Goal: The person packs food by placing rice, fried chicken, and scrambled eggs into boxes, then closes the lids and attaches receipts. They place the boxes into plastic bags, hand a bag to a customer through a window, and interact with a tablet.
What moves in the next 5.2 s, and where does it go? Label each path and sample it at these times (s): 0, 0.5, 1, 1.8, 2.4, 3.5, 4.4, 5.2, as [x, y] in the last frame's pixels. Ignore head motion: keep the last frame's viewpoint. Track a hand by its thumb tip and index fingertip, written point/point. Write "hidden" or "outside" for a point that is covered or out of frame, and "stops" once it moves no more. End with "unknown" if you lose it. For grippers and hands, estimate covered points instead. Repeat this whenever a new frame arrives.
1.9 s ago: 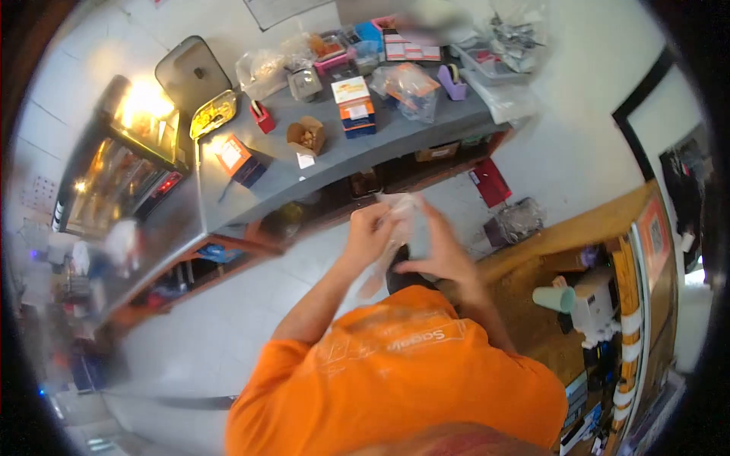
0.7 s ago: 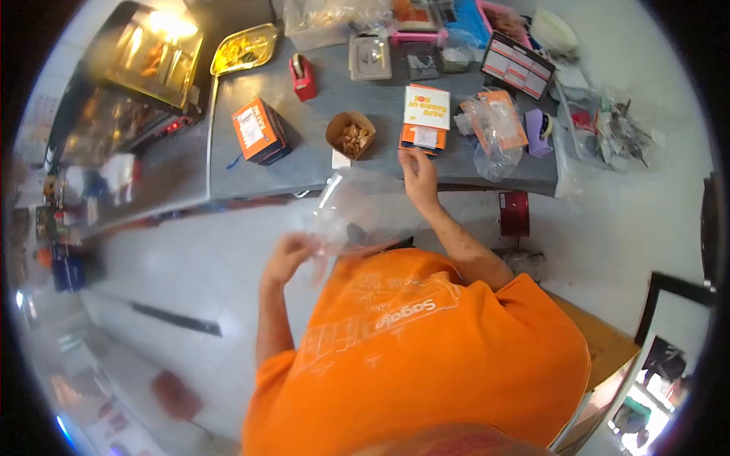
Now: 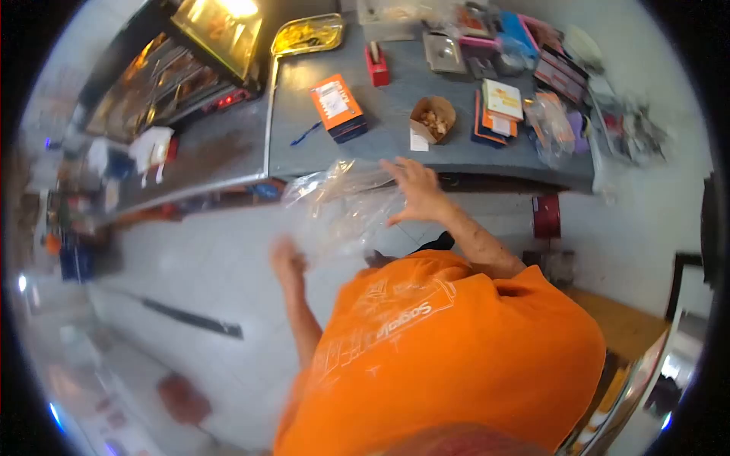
large clear plastic bag: [340, 205] [355, 252] [514, 260] [502, 284] [510, 189] [531, 153] [545, 127] [545, 127]
stack of white and orange food boxes: [498, 111] [498, 111] [498, 111] [498, 111] [498, 111] [498, 111] [501, 96] [544, 125]
left hand: [297, 241]/[295, 254] [406, 259]/[409, 255] [437, 234]/[440, 221] [423, 271]/[430, 254] [480, 190]/[483, 192] [504, 159]/[500, 167] [499, 104]/[479, 88] [527, 103]/[544, 122]
right hand: [389, 210]/[389, 169] [410, 256]/[407, 234] [572, 311]/[572, 301] [538, 318]/[527, 308] [571, 172]/[584, 159] [539, 150]/[536, 135] [519, 95]/[525, 97] [557, 122]/[553, 133]

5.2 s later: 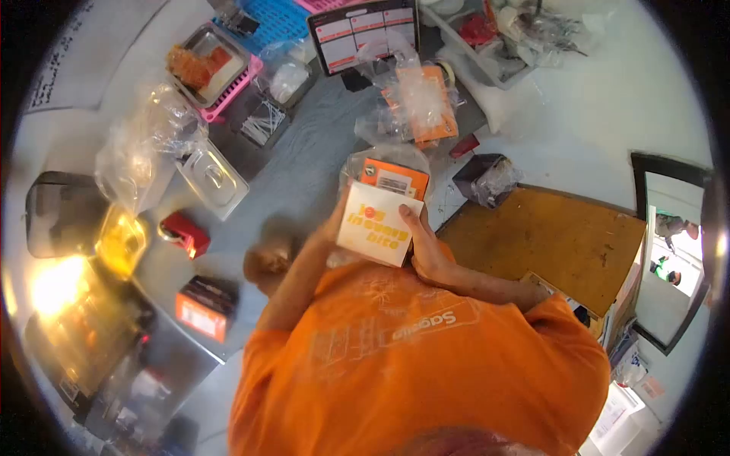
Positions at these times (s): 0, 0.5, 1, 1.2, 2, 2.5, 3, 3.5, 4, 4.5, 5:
large clear plastic bag: [386, 163] [386, 163] [369, 195] [370, 195] [373, 227] [368, 226] [351, 201] [340, 197] [354, 201] [375, 228] [347, 213]
stack of white and orange food boxes: [382, 214] [346, 190] [349, 193] [349, 193] [349, 193] [349, 193] [349, 193] [339, 186] [353, 186] stops
left hand: [342, 183]/[380, 194] [330, 154]/[358, 162] [308, 174]/[329, 171] [313, 182]/[317, 172] [365, 276]/[368, 270] [383, 280]/[381, 271] [298, 163]/[317, 167] [318, 165]/[336, 162] [309, 192]/[303, 193] [340, 183]/[319, 154] [320, 134]/[319, 142]
right hand: [396, 211]/[401, 194] [367, 179]/[354, 180] [364, 133]/[370, 129] [378, 142]/[385, 136] [387, 160]/[384, 152] [399, 167]/[405, 153] [416, 179]/[405, 182] [381, 161]/[355, 164] [436, 164]/[428, 162] [345, 276]/[360, 265] [363, 244]/[365, 231]

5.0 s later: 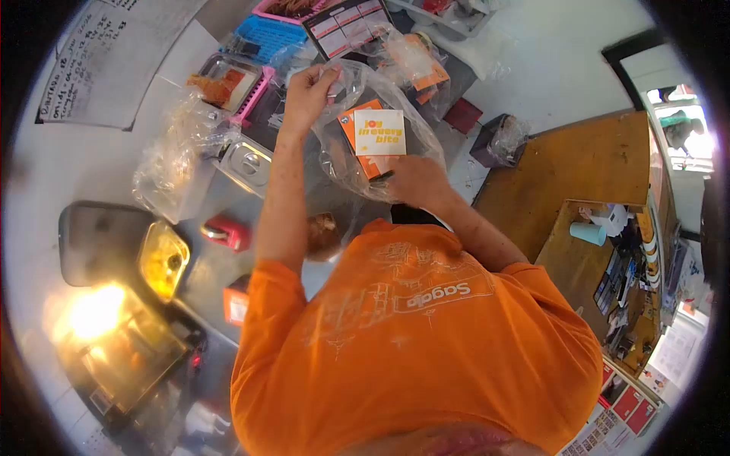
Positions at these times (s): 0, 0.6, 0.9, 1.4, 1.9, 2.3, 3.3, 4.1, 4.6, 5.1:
large clear plastic bag: [374, 131] [353, 150] [350, 173] [348, 160] [357, 154] [374, 135] [375, 129] [359, 100] [337, 98] [328, 96]
stack of white and orange food boxes: [375, 137] [375, 137] [375, 137] [369, 152] [366, 147] stops
left hand: [338, 69]/[338, 80] [258, 127]/[267, 123] [287, 214]/[264, 205] [332, 153]/[357, 143] [327, 139]/[352, 133] [351, 156]/[337, 148] [315, 164]/[314, 153] [357, 182]/[340, 202] [336, 154]/[320, 169] [322, 153]/[309, 162]
right hand: [397, 172]/[396, 160] [445, 179]/[443, 177] [454, 113]/[449, 115] [382, 126]/[371, 141] [385, 131]/[372, 145] [418, 103]/[414, 92] [420, 14]/[427, 31] [289, 80]/[288, 76] [293, 80]/[295, 75] [285, 62]/[292, 58]

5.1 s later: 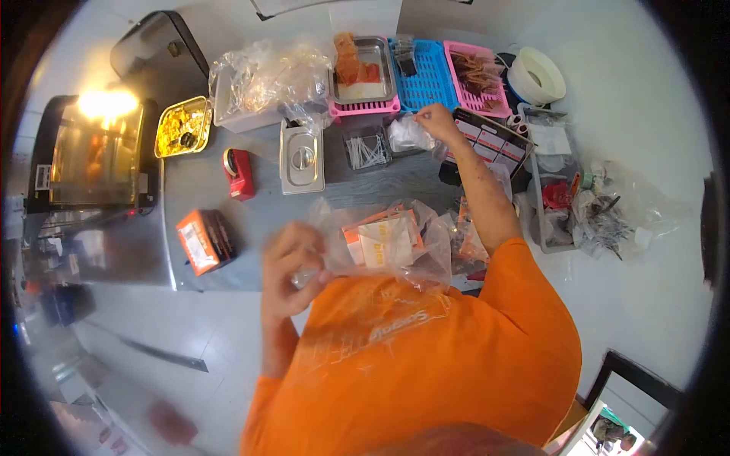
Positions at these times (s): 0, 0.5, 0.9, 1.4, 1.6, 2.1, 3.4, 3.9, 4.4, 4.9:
large clear plastic bag: [382, 239] [376, 224] [366, 230] [363, 263] [344, 284] [357, 240] [393, 239] [411, 266] [373, 288] [380, 275]
small whitish plastic packet: [408, 135] [400, 135] [400, 132] [443, 121] [409, 267] hidden hidden hidden hidden hidden
left hand: [330, 275]/[316, 270] [339, 279]/[327, 276] [337, 290]/[325, 286] [309, 299]/[303, 289] [308, 304]/[301, 294] [314, 323]/[319, 310] [351, 285]/[336, 280] [322, 305]/[311, 287] [325, 266]/[317, 254] [321, 257]/[306, 248]
right hand: [412, 120]/[420, 122] [406, 131]/[409, 132] [402, 130]/[408, 129] [476, 92]/[467, 85] [398, 199]/[363, 194] [308, 269]/[307, 261] [470, 252]/[488, 230] [474, 252]/[497, 230] [378, 252]/[391, 235] [457, 211]/[450, 207]

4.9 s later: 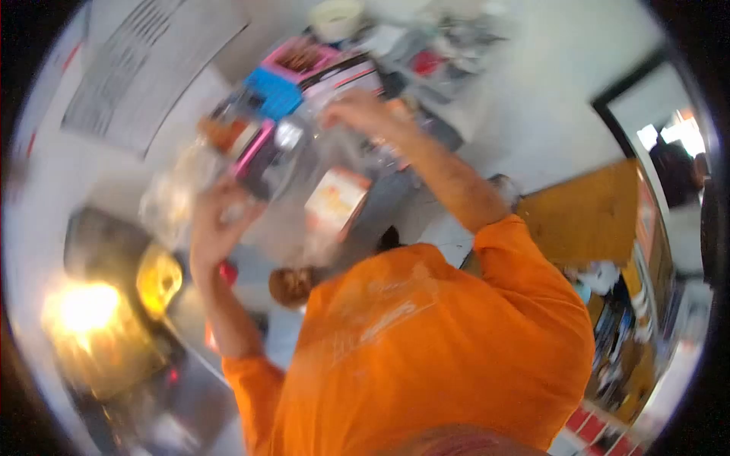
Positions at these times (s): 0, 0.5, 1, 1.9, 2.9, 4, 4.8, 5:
large clear plastic bag: [314, 194] [328, 193] [303, 208] [319, 213] stops
left hand: [258, 212]/[243, 214] [310, 221]/[298, 216] [338, 197]/[321, 178] [446, 294]/[441, 274] [531, 313]/[518, 308] [553, 340]/[548, 333] stops
right hand: [329, 119]/[326, 124] [358, 179]/[336, 143] [321, 210]/[312, 193] [452, 336]/[454, 323] [552, 363]/[551, 357] [648, 342]/[651, 341] [646, 332]/[650, 327] [649, 334]/[653, 331]

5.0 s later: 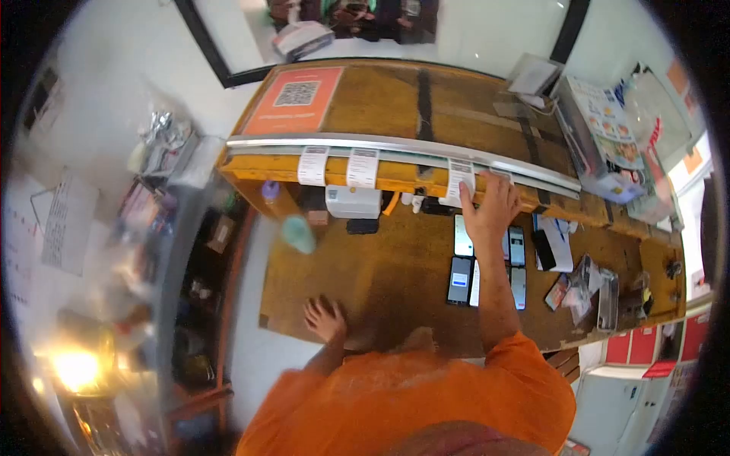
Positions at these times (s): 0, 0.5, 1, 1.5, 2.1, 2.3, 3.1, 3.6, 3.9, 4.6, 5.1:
curled white receipt: [459, 182] [468, 189] [273, 267] [241, 297] [165, 364] [130, 347] [117, 212] [115, 221] [118, 220] [137, 220] [152, 224]
flat white receipt: hidden [271, 39] [271, 39] [276, 39] [306, 36] [293, 42] [111, 198] [116, 208] [118, 205] [134, 206] [151, 209]
left hand: [335, 302]/[316, 298] [332, 312]/[330, 305] [258, 247]/[274, 243] [213, 283]/[225, 276] [148, 358]/[150, 351] [117, 344]/[119, 336] [117, 206]/[110, 205] [114, 208]/[110, 208] [116, 207]/[114, 206] [134, 208]/[133, 208] [147, 212]/[149, 213]
right hand: [465, 187]/[477, 174] [461, 194]/[470, 186] [263, 265]/[264, 256] [282, 36]/[302, 36] [322, 41]/[328, 13] [305, 34]/[315, 25] [107, 197]/[94, 205] [166, 194]/[174, 196] [166, 194]/[170, 195] [159, 185]/[160, 187] [148, 203]/[150, 201]

